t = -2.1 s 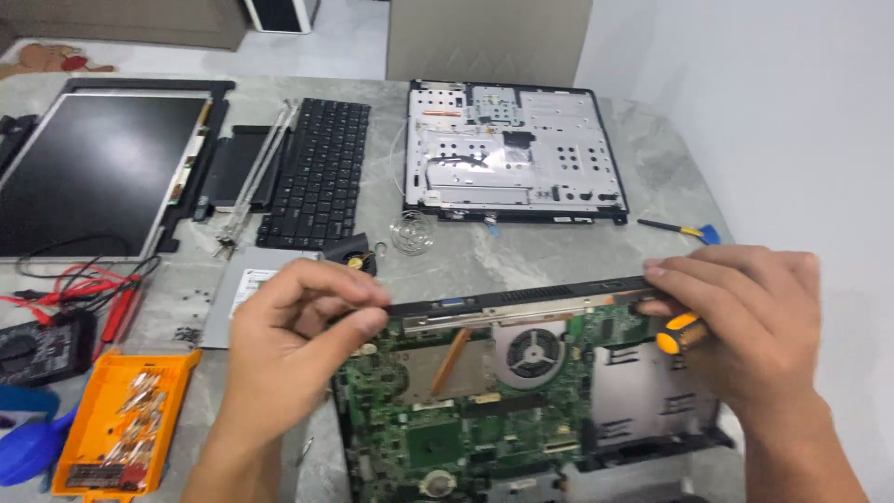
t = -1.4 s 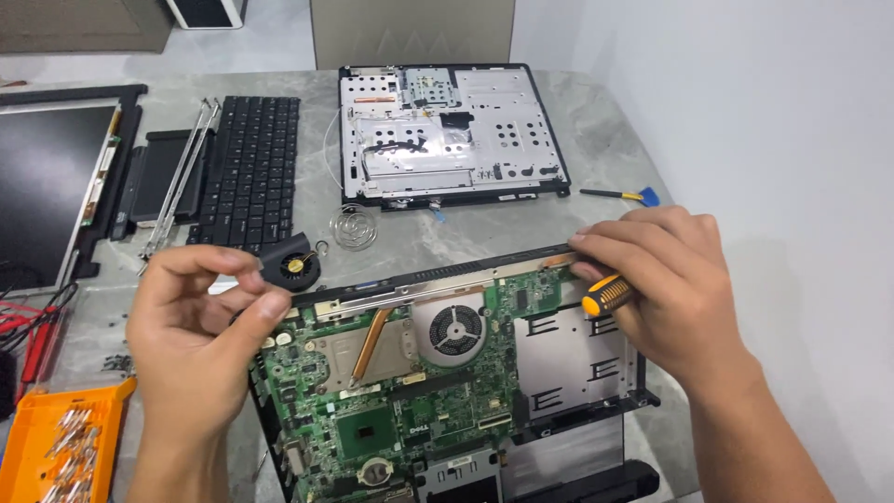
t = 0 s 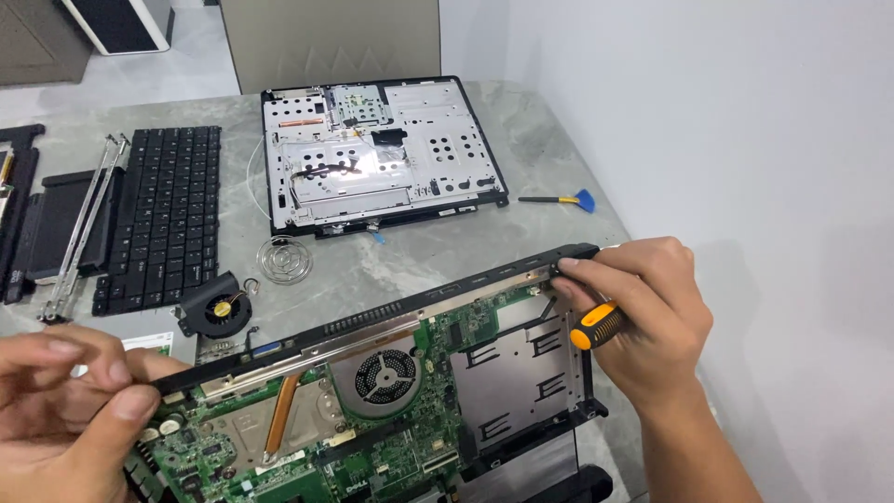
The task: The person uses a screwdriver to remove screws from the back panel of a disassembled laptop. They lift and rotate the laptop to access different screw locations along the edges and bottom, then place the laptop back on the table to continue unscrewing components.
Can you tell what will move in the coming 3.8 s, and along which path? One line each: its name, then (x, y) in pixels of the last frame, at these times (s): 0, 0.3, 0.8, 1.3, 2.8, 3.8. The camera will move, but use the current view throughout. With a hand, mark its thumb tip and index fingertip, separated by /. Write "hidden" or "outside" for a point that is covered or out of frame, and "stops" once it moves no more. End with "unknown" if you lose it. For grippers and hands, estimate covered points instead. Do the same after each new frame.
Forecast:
laptop base with green motherboard: (408, 450) (410, 451) (409, 453) (409, 453) (413, 435) (440, 394)
orange and black screwdriver: (601, 323) (599, 326) (682, 345) (678, 327) (651, 332) (673, 301)
left hand: (145, 380)/(71, 353) (144, 376)/(70, 354) (145, 377)/(73, 353) (142, 376)/(71, 350) (172, 361)/(99, 339) (204, 348)/(282, 299)
right hand: (559, 274)/(571, 269) (567, 275)/(571, 276) (645, 297)/(629, 297) (622, 285)/(656, 273) (617, 305)/(625, 269) (628, 273)/(643, 233)

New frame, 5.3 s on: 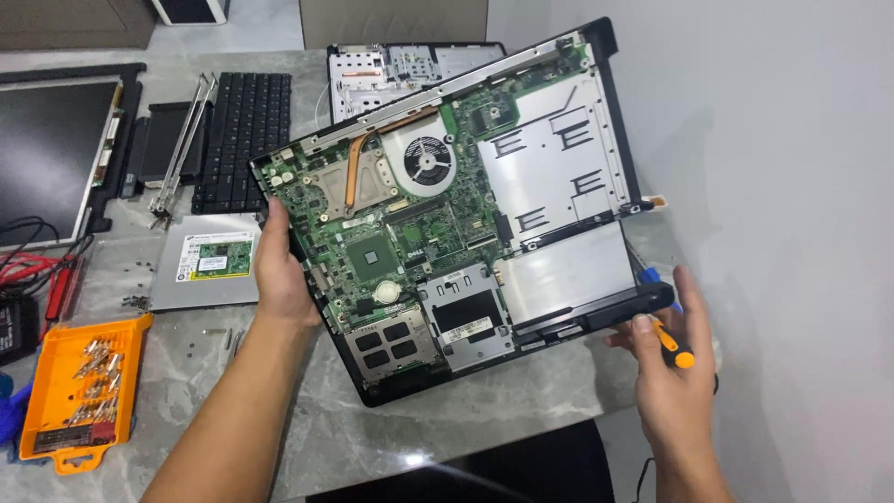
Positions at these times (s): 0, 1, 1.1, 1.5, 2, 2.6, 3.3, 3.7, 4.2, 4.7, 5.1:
laptop base with green motherboard: (454, 228) (466, 303) (466, 304) (468, 303) stops
orange and black screwdriver: (668, 344) (659, 394) (657, 393) (650, 389) (661, 384) (593, 275) (560, 272) (541, 285) (537, 282) stops
left hand: (272, 203)/(283, 202) (365, 224)/(331, 211) (367, 224)/(330, 212) (373, 225)/(326, 208) (384, 223)/(310, 190) (371, 231)/(367, 206) (382, 240)/(379, 211) (385, 245)/(384, 215) (389, 247)/(388, 220) stops
right hand: (645, 318)/(681, 271) (614, 388)/(633, 351) (611, 387)/(629, 352) (608, 385)/(625, 351) (614, 383)/(627, 342) (569, 274)/(603, 242) (557, 278)/(588, 242) (535, 303)/(556, 262) (548, 292)/(558, 272) (556, 274)/(547, 262) (541, 292)/(549, 271)

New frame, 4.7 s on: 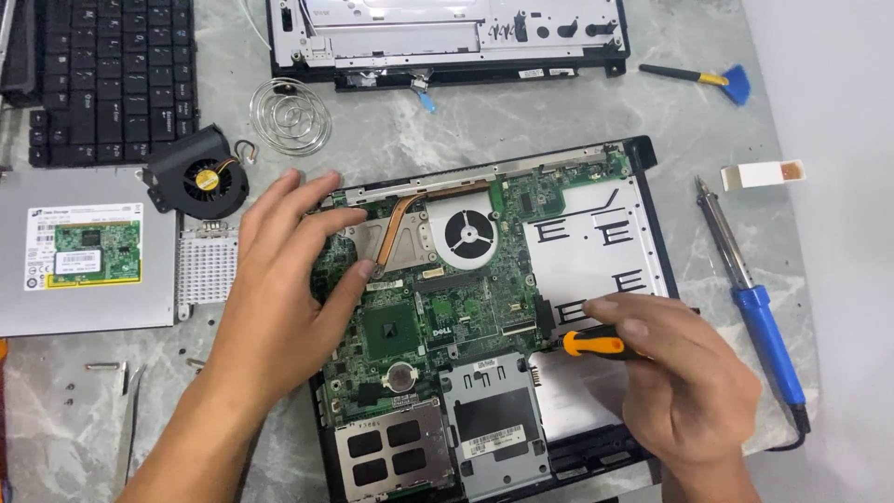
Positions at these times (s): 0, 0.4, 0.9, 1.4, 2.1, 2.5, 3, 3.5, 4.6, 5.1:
orange and black screwdriver: (598, 344) (599, 360) (601, 359) (603, 388) (463, 400) (457, 400) (445, 414) (429, 432) (439, 420) (432, 423)
left hand: (366, 264)/(362, 218) (365, 264)/(363, 217) (368, 270)/(363, 219) (413, 377)/(433, 339) (406, 385)/(425, 360) (416, 396)/(431, 371) (445, 402)/(473, 379) (447, 419)/(444, 391) (440, 416)/(458, 377) (445, 420)/(467, 383)
right hand: (643, 360)/(627, 327) (615, 402)/(629, 348) (633, 355)/(620, 352) (595, 402)/(630, 367) (472, 407)/(479, 390) (466, 420)/(473, 385) (455, 433)/(467, 416) (450, 449)/(428, 440) (460, 427)/(424, 388) (443, 428)/(434, 417)

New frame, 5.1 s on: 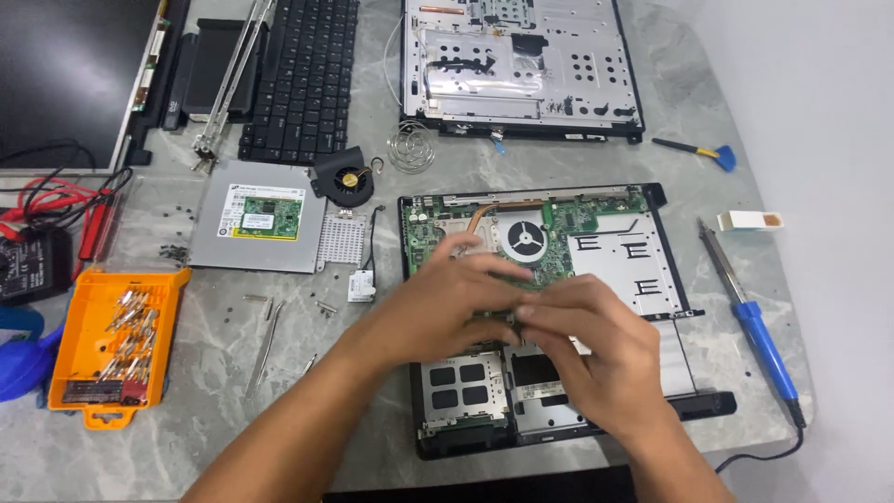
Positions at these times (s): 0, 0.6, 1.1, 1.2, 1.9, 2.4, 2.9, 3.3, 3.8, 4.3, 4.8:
orange and black screwdriver: (522, 319) (517, 321) (536, 320) (535, 320) (533, 319) (526, 318) (527, 324) (526, 329) (527, 331) (583, 312) (588, 308)
left hand: (521, 339)/(537, 317) (529, 356)/(511, 323) (535, 359)/(502, 330) (524, 360)/(510, 325) (521, 343)/(526, 312) (515, 342)/(521, 303) (494, 292)/(507, 269) (513, 337)/(519, 313) (513, 335)/(512, 320) (506, 355)/(518, 327) (512, 334)/(509, 336)
right hand: (530, 323)/(527, 310) (523, 321)/(520, 308) (520, 326)/(540, 314) (521, 329)/(522, 317) (542, 324)/(524, 299) (543, 319)/(527, 302) (553, 321)/(534, 303) (548, 327)/(529, 308) (549, 329)/(529, 309) (629, 315)/(610, 299) (642, 312)/(625, 287)

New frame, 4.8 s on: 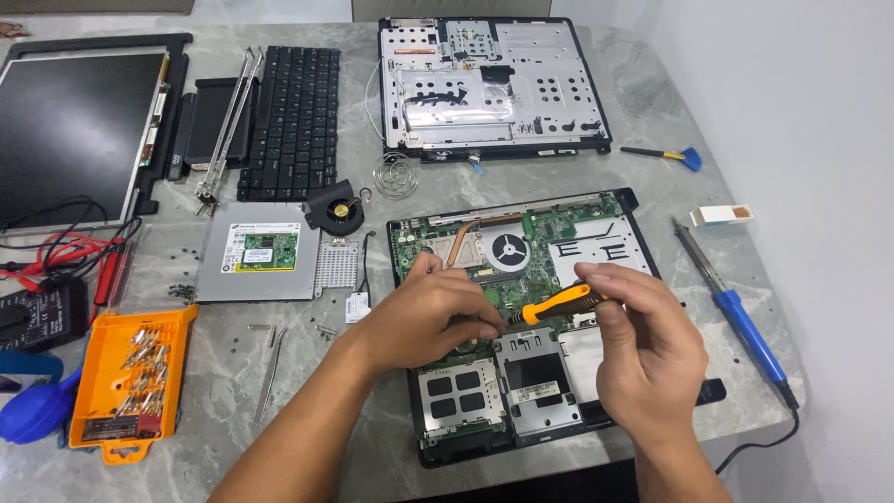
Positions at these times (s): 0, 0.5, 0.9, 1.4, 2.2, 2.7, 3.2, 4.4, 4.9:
orange and black screwdriver: (559, 303) (592, 306) (631, 349) (633, 374) (649, 376) (664, 376) (602, 318) (583, 317) (591, 315)
left hand: (498, 337)/(497, 340) (490, 328)/(483, 332) (397, 262)/(388, 288) (293, 356)/(289, 350) (317, 353)/(307, 336) (460, 408)/(434, 342) (578, 410)/(552, 307) (566, 397)/(545, 309) (566, 330)/(568, 311)
right hand: (606, 301)/(590, 281) (645, 304)/(641, 284) (690, 351)/(691, 334) (691, 384)/(692, 360) (712, 389)/(706, 364) (714, 373)/(732, 368) (605, 323)/(591, 293) (569, 329)/(567, 302) (581, 315)/(575, 298)

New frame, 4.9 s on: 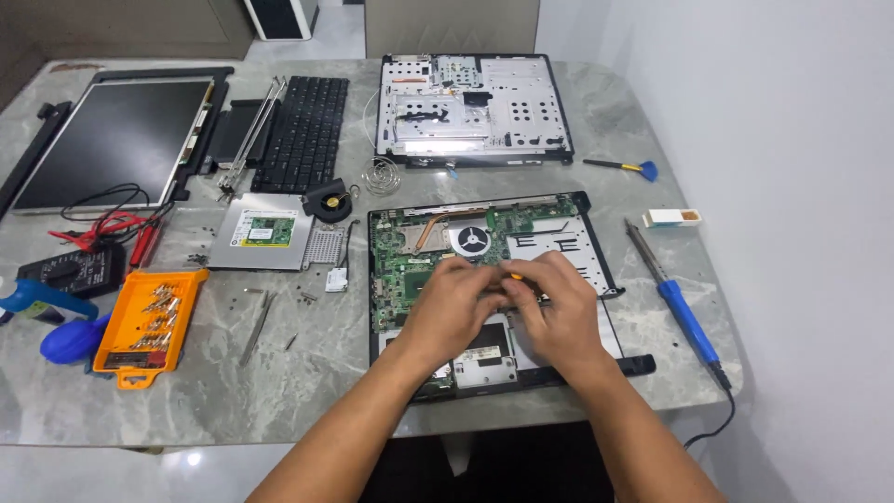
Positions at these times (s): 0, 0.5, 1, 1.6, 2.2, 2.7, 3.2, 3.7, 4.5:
left hand: (505, 300)/(506, 283) (515, 301)/(507, 289) (503, 299)/(499, 275) (513, 306)/(510, 288) (508, 306)/(501, 286) (516, 308)/(509, 296) (516, 315)/(520, 286) (513, 309)/(508, 289) (501, 308)/(503, 292)
right hand: (505, 278)/(501, 263) (517, 274)/(498, 259) (495, 269)/(493, 256) (501, 261)/(509, 254) (508, 279)/(497, 261) (521, 276)/(510, 258) (507, 281)/(504, 267) (493, 293)/(495, 261) (497, 283)/(487, 267)

